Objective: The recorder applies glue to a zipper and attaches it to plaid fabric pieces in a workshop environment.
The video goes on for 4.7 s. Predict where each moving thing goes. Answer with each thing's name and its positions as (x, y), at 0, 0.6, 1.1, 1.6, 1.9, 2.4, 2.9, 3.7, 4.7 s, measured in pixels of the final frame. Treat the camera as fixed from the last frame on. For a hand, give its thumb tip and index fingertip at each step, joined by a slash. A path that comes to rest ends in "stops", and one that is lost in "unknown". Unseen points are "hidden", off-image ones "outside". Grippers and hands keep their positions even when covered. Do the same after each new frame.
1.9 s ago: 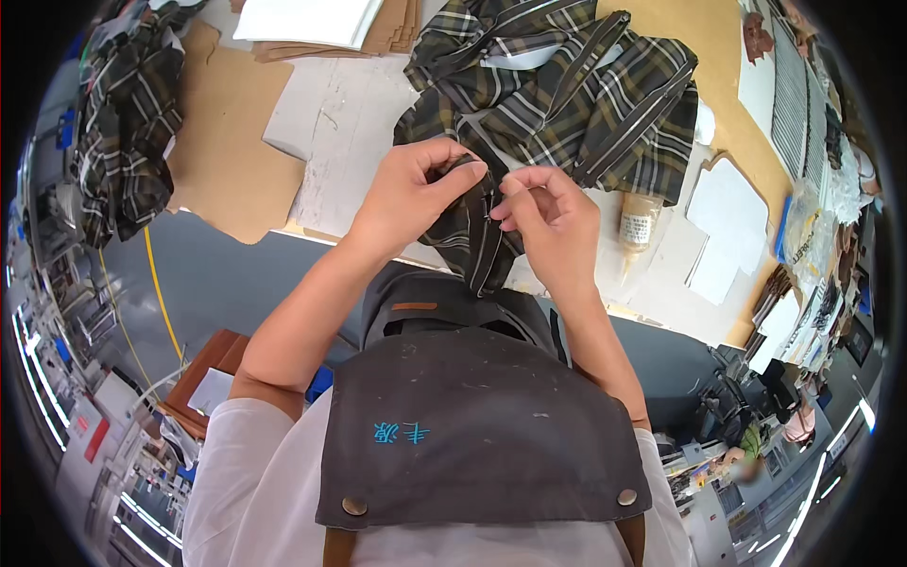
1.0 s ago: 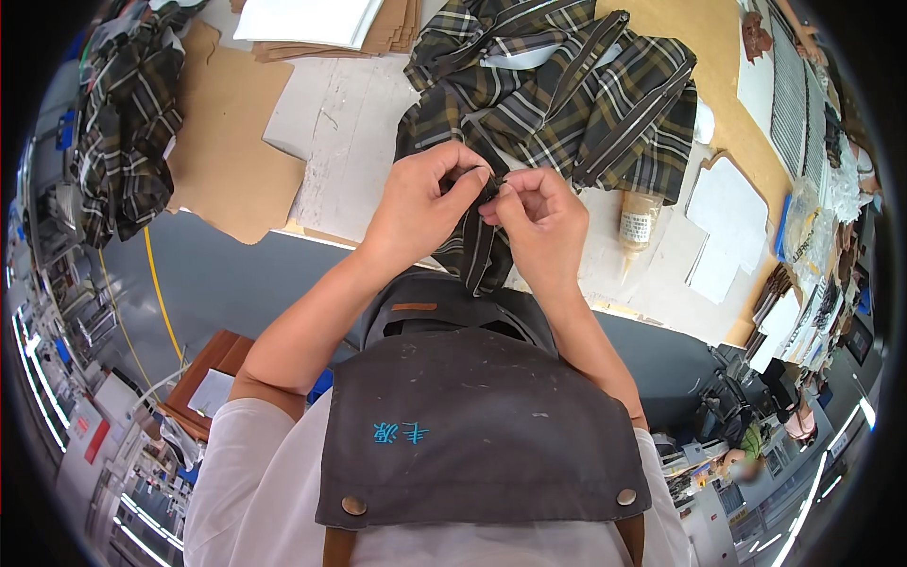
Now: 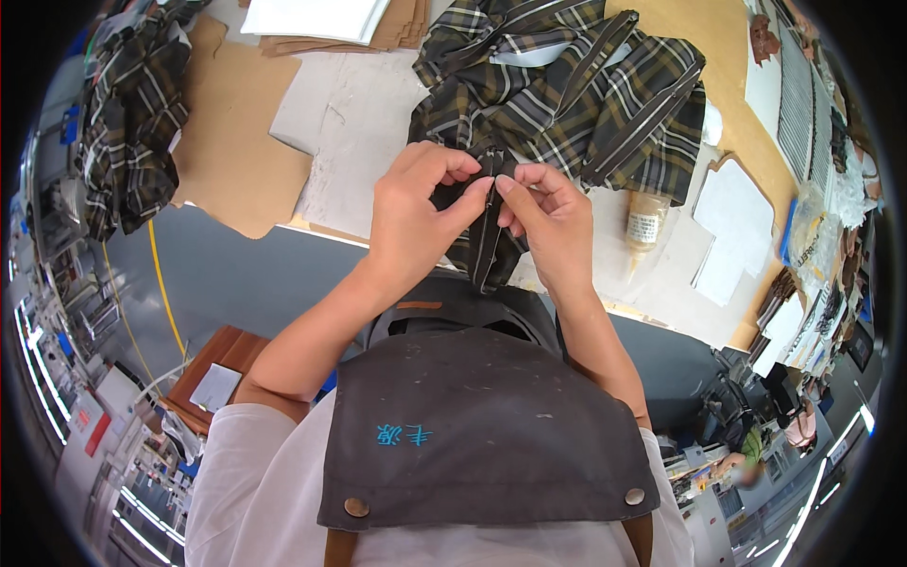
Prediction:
plaid fabric piece with zipper: (482, 215) (467, 212) (469, 209) (471, 206) (472, 206) (470, 206) (467, 203) stops
left hand: (478, 184)/(470, 170) (466, 179)/(468, 175) (461, 183)/(463, 172) (465, 181)/(466, 160) (469, 182)/(470, 158) (473, 180)/(468, 156) (474, 169)/(472, 150) (470, 154)/(462, 154) (476, 168)/(470, 170)

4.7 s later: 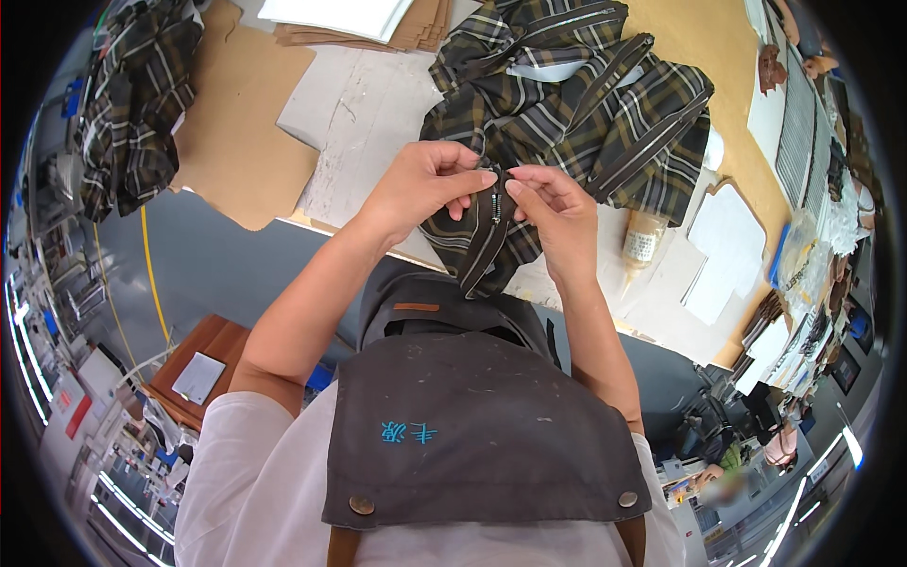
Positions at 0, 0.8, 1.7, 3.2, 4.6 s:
plaid fabric piece with zipper: (480, 207) (483, 210) (482, 209) (477, 219) (451, 220)
left hand: (489, 178)/(482, 179) (498, 181)/(488, 191) (502, 181)/(495, 196) (496, 187)/(494, 192) (436, 183)/(430, 164)
right hand: (511, 188)/(512, 175) (515, 189)/(515, 179) (517, 198)/(518, 190) (513, 198)/(513, 196) (462, 170)/(462, 174)

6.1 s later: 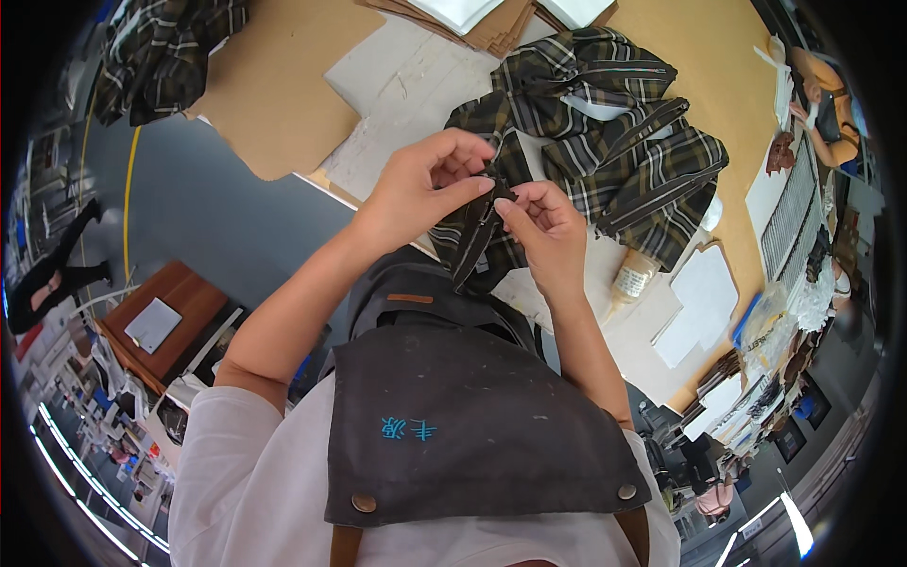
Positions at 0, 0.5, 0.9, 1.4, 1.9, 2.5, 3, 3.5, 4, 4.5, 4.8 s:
plaid fabric piece with zipper: (479, 210) (481, 206) (493, 189) (484, 199) (485, 216) (484, 212) (484, 209) (484, 203) (482, 199) stops
left hand: (481, 184)/(488, 164) (486, 176)/(477, 177) (489, 196)/(476, 180) (499, 262)/(490, 245) (496, 271)/(483, 263) (494, 259)/(490, 255) (494, 246)/(490, 246) (488, 239)/(488, 239) (488, 228)/(487, 231) (480, 225)/(479, 227) (478, 227)/(478, 229)
right hand: (500, 206)/(508, 198) (504, 194)/(504, 192) (526, 187)/(526, 191) (527, 237)/(518, 248) (532, 244)/(517, 256) (534, 240)/(514, 244) (512, 249)/(509, 244) (520, 241)/(511, 238) (509, 240)/(504, 237) (502, 230)/(499, 239) (498, 230)/(499, 241)

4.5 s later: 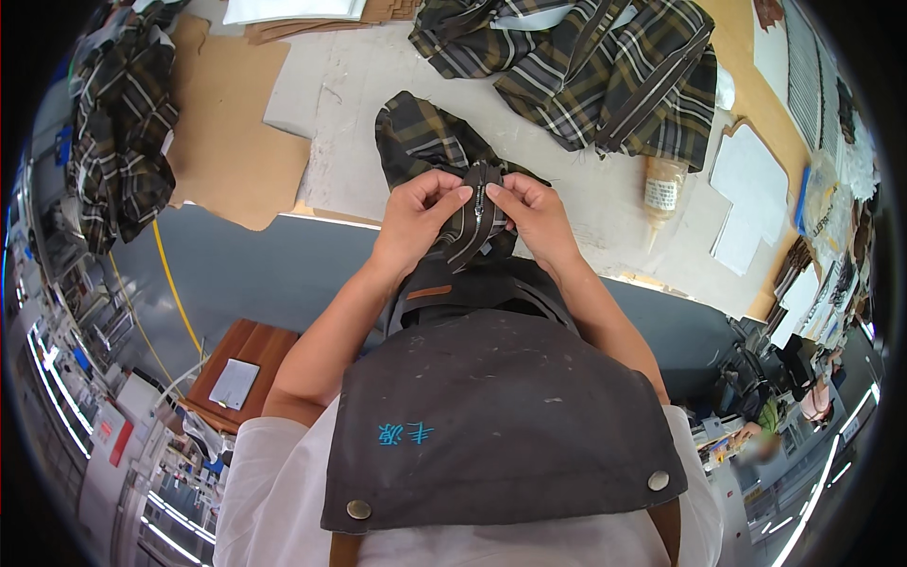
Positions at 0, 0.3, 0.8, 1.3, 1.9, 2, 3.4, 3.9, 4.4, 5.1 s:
plaid fabric piece with zipper: (453, 164) (450, 165) (445, 162) (449, 161) (440, 155) (440, 154) (431, 167) (431, 166) (435, 162) (438, 160)
left hand: (464, 193)/(465, 195) (464, 195)/(466, 197) (466, 192)/(465, 196) (458, 200)/(453, 195) (442, 194)/(441, 185) (442, 195)/(442, 188) (410, 199)/(420, 199) (414, 198)/(423, 197) (423, 193)/(432, 195) (429, 190)/(437, 192)
right hand: (490, 189)/(492, 200) (487, 190)/(493, 201) (484, 189)/(492, 190) (487, 191)/(492, 189) (476, 185)/(477, 173) (474, 185)/(475, 173) (444, 188)/(440, 205) (445, 193)/(452, 188) (453, 194)/(452, 192) (461, 195)/(456, 189)

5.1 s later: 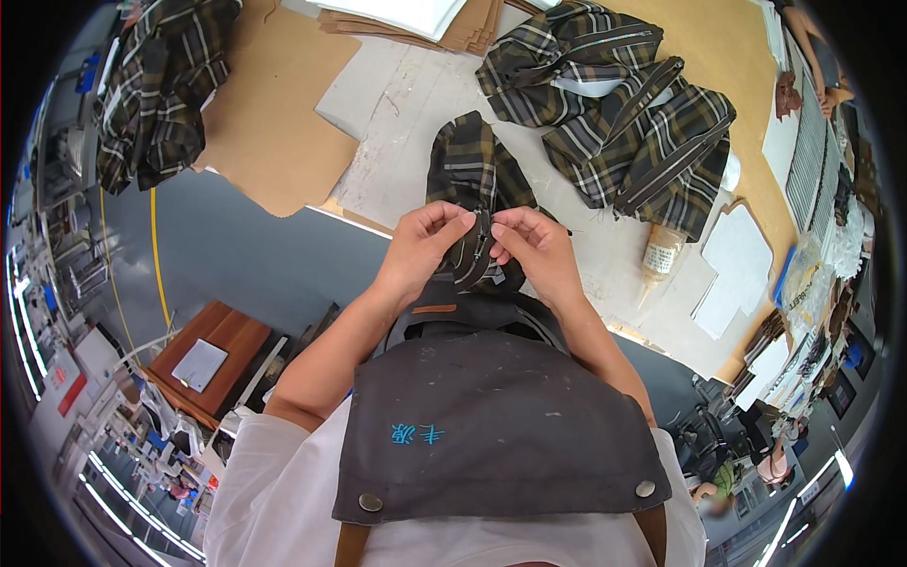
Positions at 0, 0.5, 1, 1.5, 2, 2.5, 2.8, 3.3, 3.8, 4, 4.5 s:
plaid fabric piece with zipper: (482, 193) (480, 192) (479, 191) (479, 191) (480, 192) (482, 192) (484, 189) (487, 187) (491, 184) (492, 184) (500, 206)
left hand: (468, 218)/(473, 221) (478, 218)/(479, 213) (486, 229)/(480, 221) (487, 235)/(479, 224) (484, 226)/(479, 219) (483, 223)/(481, 218) (486, 217)/(484, 210) (493, 213)/(489, 214) (498, 209)/(495, 211) (501, 211)/(499, 211) (500, 201)/(501, 206)
right hand: (496, 229)/(491, 222) (497, 226)/(501, 224) (505, 219)/(506, 221) (501, 217)/(504, 218) (514, 208)/(505, 220) (520, 207)/(509, 217) (518, 212)/(509, 215) (522, 213)/(514, 212) (515, 228)/(525, 226) (513, 229)/(525, 224) (589, 231)/(596, 220)

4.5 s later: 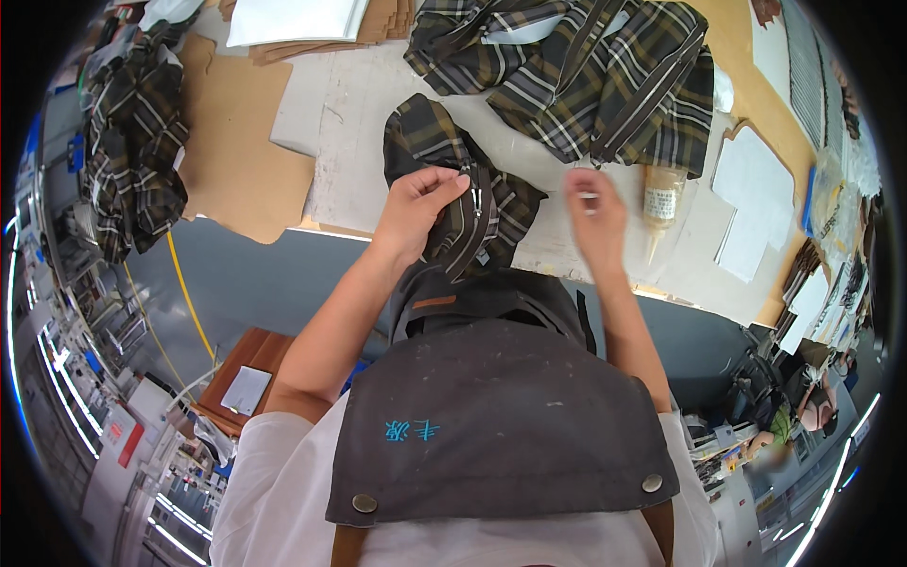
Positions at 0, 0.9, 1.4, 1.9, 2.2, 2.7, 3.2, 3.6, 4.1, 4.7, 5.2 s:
plaid fabric piece with zipper: (463, 184) (466, 178) (464, 171) stops
glue squeeze bottle: (660, 200) (650, 195) (598, 166) (573, 169) (623, 191) (633, 203) (633, 203) (633, 203) (633, 203) (624, 164) (601, 152)
right hand: (572, 189)/(577, 176) (681, 188)/(655, 160) (639, 153)/(586, 133) (621, 154)/(573, 136) (610, 183)/(638, 170) (525, 192)/(533, 186) (498, 187)/(497, 188) (501, 186)/(492, 187) (632, 198)/(669, 182) (661, 177)/(641, 132) (641, 144)/(596, 121)

